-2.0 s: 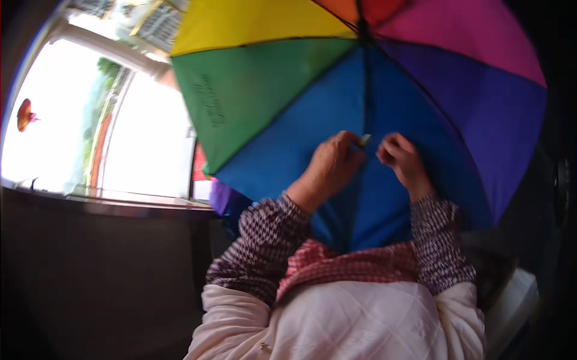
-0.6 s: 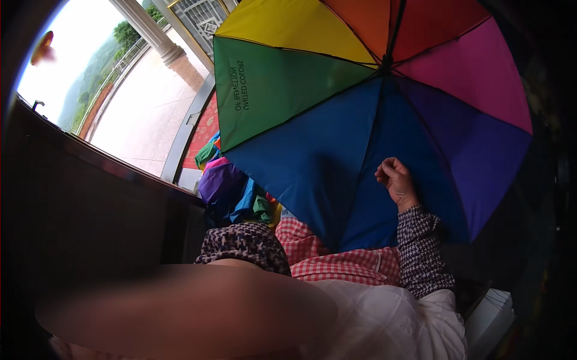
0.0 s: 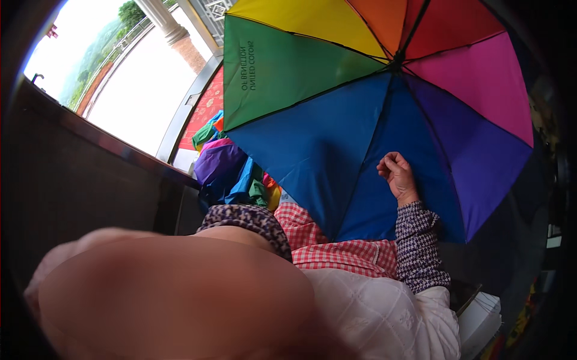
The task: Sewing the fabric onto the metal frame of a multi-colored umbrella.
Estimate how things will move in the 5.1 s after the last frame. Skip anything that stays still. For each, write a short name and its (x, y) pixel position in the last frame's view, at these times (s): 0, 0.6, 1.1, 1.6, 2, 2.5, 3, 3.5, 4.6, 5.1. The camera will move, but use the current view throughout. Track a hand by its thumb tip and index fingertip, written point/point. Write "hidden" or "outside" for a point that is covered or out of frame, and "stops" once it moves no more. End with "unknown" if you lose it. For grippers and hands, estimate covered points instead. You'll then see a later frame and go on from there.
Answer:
rainbow umbrella: (383, 103) (384, 102) (385, 104) (381, 130) (371, 130) (381, 117) (396, 88) (413, 93) (405, 96) (395, 100)
small thread snips: hidden hidden (41, 293) (310, 139) (344, 125) (345, 140) (338, 134) hidden (328, 148) (330, 146)
right hand: (386, 156)/(386, 157) (386, 158)/(385, 159) (385, 158)/(385, 159) (385, 160)/(384, 162) (390, 170)/(387, 171) (417, 276)/(415, 278) outside outside (482, 315)/(482, 316) (484, 312)/(483, 311)

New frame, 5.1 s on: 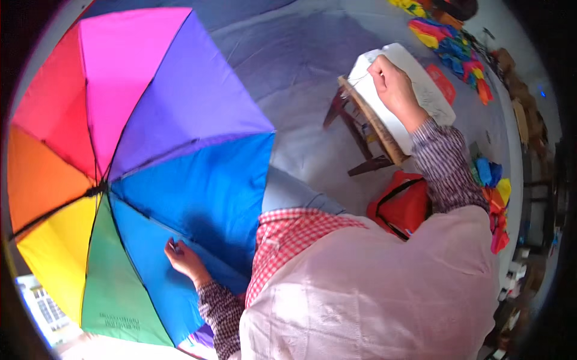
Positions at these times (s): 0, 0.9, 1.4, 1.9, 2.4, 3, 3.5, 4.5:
rainbow umbrella: (131, 180) (132, 232) (132, 232) (132, 232) (132, 232) (132, 232) (132, 232) (163, 215)
small thread snips: (175, 247) (180, 274) (184, 278) (178, 291) (181, 292) outside hidden hidden
needle with pink thread: (369, 70) (196, 246) (200, 232) (216, 236) (191, 218) hidden hidden hidden
left hand: (179, 241)/(171, 239) (184, 264)/(191, 264) (189, 263)/(198, 264) (182, 277)/(189, 275) (184, 275)/(192, 274) (154, 353)/(165, 354) outside (138, 254)/(134, 256)
right hand: (369, 77)/(368, 78) (195, 246)/(192, 241) (198, 208)/(205, 214) (219, 233)/(215, 230) (194, 208)/(192, 212) outside (220, 199)/(222, 198) (221, 175)/(221, 173)

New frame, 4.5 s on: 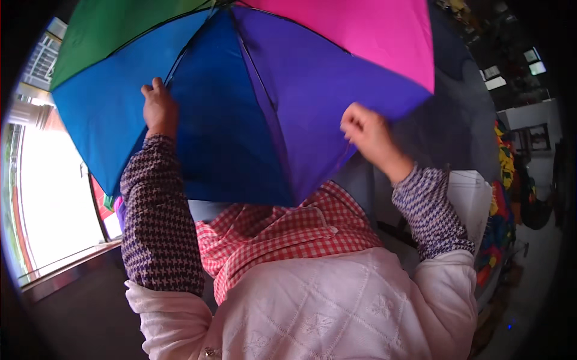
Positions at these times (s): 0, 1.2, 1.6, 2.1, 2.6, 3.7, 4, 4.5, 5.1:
rainbow umbrella: (243, 85) (249, 89) (254, 80) (264, 81) (253, 78) (253, 78) (253, 78) (251, 75) (255, 79)
small thread snips: hidden (223, 72) (221, 63) (222, 60) (204, 57) (220, 60) (224, 58) (233, 58) (214, 61)
needle with pink thread: hidden (255, 50) (253, 50) (243, 53) (233, 56) (242, 53) (248, 53) (265, 52) (288, 52)
left hand: (175, 86)/(168, 84) (247, 75)/(239, 74) (247, 67)/(240, 65) (245, 57)/(242, 55) (228, 58)/(227, 56) (239, 58)/(237, 57) (238, 57)/(238, 56) (255, 63)/(235, 48) (235, 54)/(230, 52)
right hand: (346, 123)/(349, 122) (269, 56)/(267, 54) (261, 52)/(263, 50) (259, 50)/(257, 47) (256, 46)/(256, 46) (411, 17)/(402, 16) (274, 50)/(273, 45) (452, 41)/(437, 27) (308, 52)/(309, 50)

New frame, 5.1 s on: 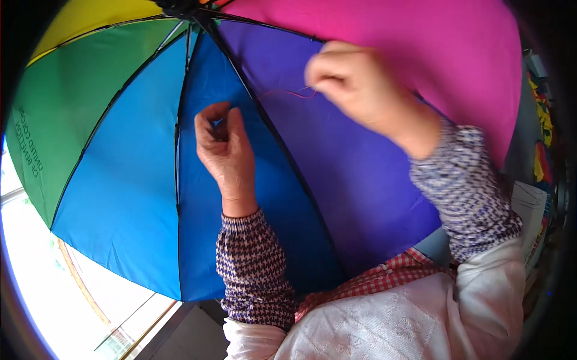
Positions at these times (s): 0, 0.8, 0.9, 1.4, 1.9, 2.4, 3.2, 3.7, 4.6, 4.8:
rainbow umbrella: (266, 130) (266, 130) (266, 130) (266, 130) (266, 130) (266, 130) (266, 130) (266, 130) (281, 131) (275, 127)
small thread snips: (217, 129) (214, 132) (215, 131) (208, 138) (215, 129) (204, 137) (230, 125) (245, 113) (256, 89) (220, 76)
needle with pink thread: (307, 88) (265, 101) (260, 100) (252, 104) (245, 108) (238, 112) (260, 100) (270, 97) hidden hidden
left hand: (239, 109)/(231, 107) (234, 112)/(232, 106) (235, 110)/(232, 104) (235, 116)/(228, 108) (237, 115)/(237, 112) (229, 123)/(228, 122) (250, 110)/(249, 110) (257, 103)/(257, 103) (258, 93)/(252, 82) (245, 84)/(241, 83)
right hand: (334, 80)/(333, 77) (283, 97)/(281, 95) (277, 95)/(273, 94) (264, 97)/(266, 93) (268, 91)/(269, 89) (272, 98)/(285, 101) (285, 117)/(286, 113) (307, 112)/(307, 112) unknown

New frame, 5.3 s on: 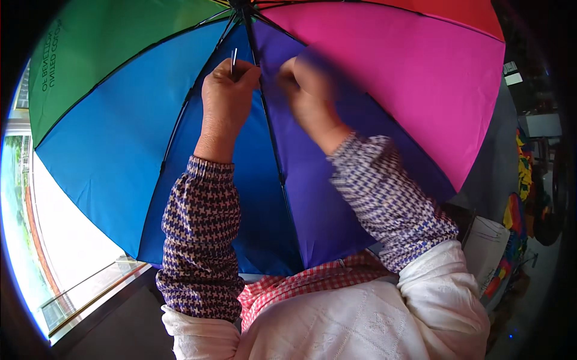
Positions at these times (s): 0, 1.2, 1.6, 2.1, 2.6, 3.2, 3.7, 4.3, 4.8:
rainbow umbrella: (266, 117) (278, 127) (305, 63) (295, 31) (263, 111) (262, 157) (270, 168) (271, 174) (271, 176)
small thread snips: (234, 63) hidden hidden hidden hidden (240, 165) (244, 165) (253, 160) (250, 161)
needle with pink thread: hidden hidden hidden (296, 155) (291, 182) (279, 150) (288, 157) (285, 154) (274, 158)
left hand: (257, 69)/(256, 73) (250, 87)/(248, 90) (269, 159)/(257, 155) (244, 152)/(241, 155) (256, 167)/(262, 164) (261, 159)/(267, 154) (265, 160)/(270, 153) (274, 154)/(277, 151) (262, 153)/(272, 158)

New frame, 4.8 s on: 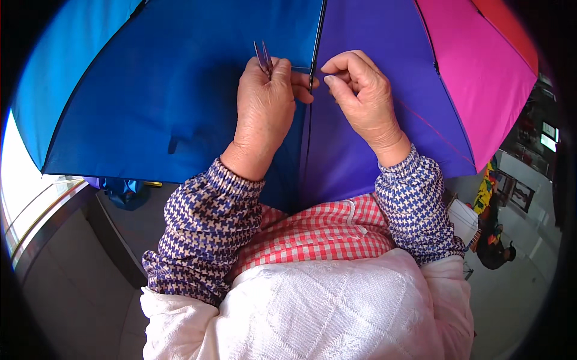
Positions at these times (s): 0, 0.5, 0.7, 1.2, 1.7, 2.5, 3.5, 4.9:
rainbow umbrella: (288, 90) (293, 92) (289, 88) (295, 78) (297, 85) (289, 90) (289, 91) (278, 67)
small thread snips: (264, 60) (268, 59) (265, 61) (256, 61) (255, 60) (257, 60) (265, 60) (279, 43)
needle with pink thread: (300, 68) (311, 68) (323, 70) (352, 78) (309, 74) (291, 68) (325, 68) hidden
left hand: (288, 56)/(296, 68) (305, 63)/(303, 65) (305, 67)/(292, 58) (293, 67)/(291, 63) (290, 63)/(293, 60) (279, 57)/(287, 68) (300, 62)/(303, 69) (290, 56)/(288, 53)
right hand: (336, 79)/(334, 72) (328, 74)/(327, 68) (470, 90)/(468, 77) (369, 67)/(375, 67) (327, 78)/(331, 80) (324, 99)/(334, 71) (341, 86)/(341, 83) (510, 94)/(506, 76)

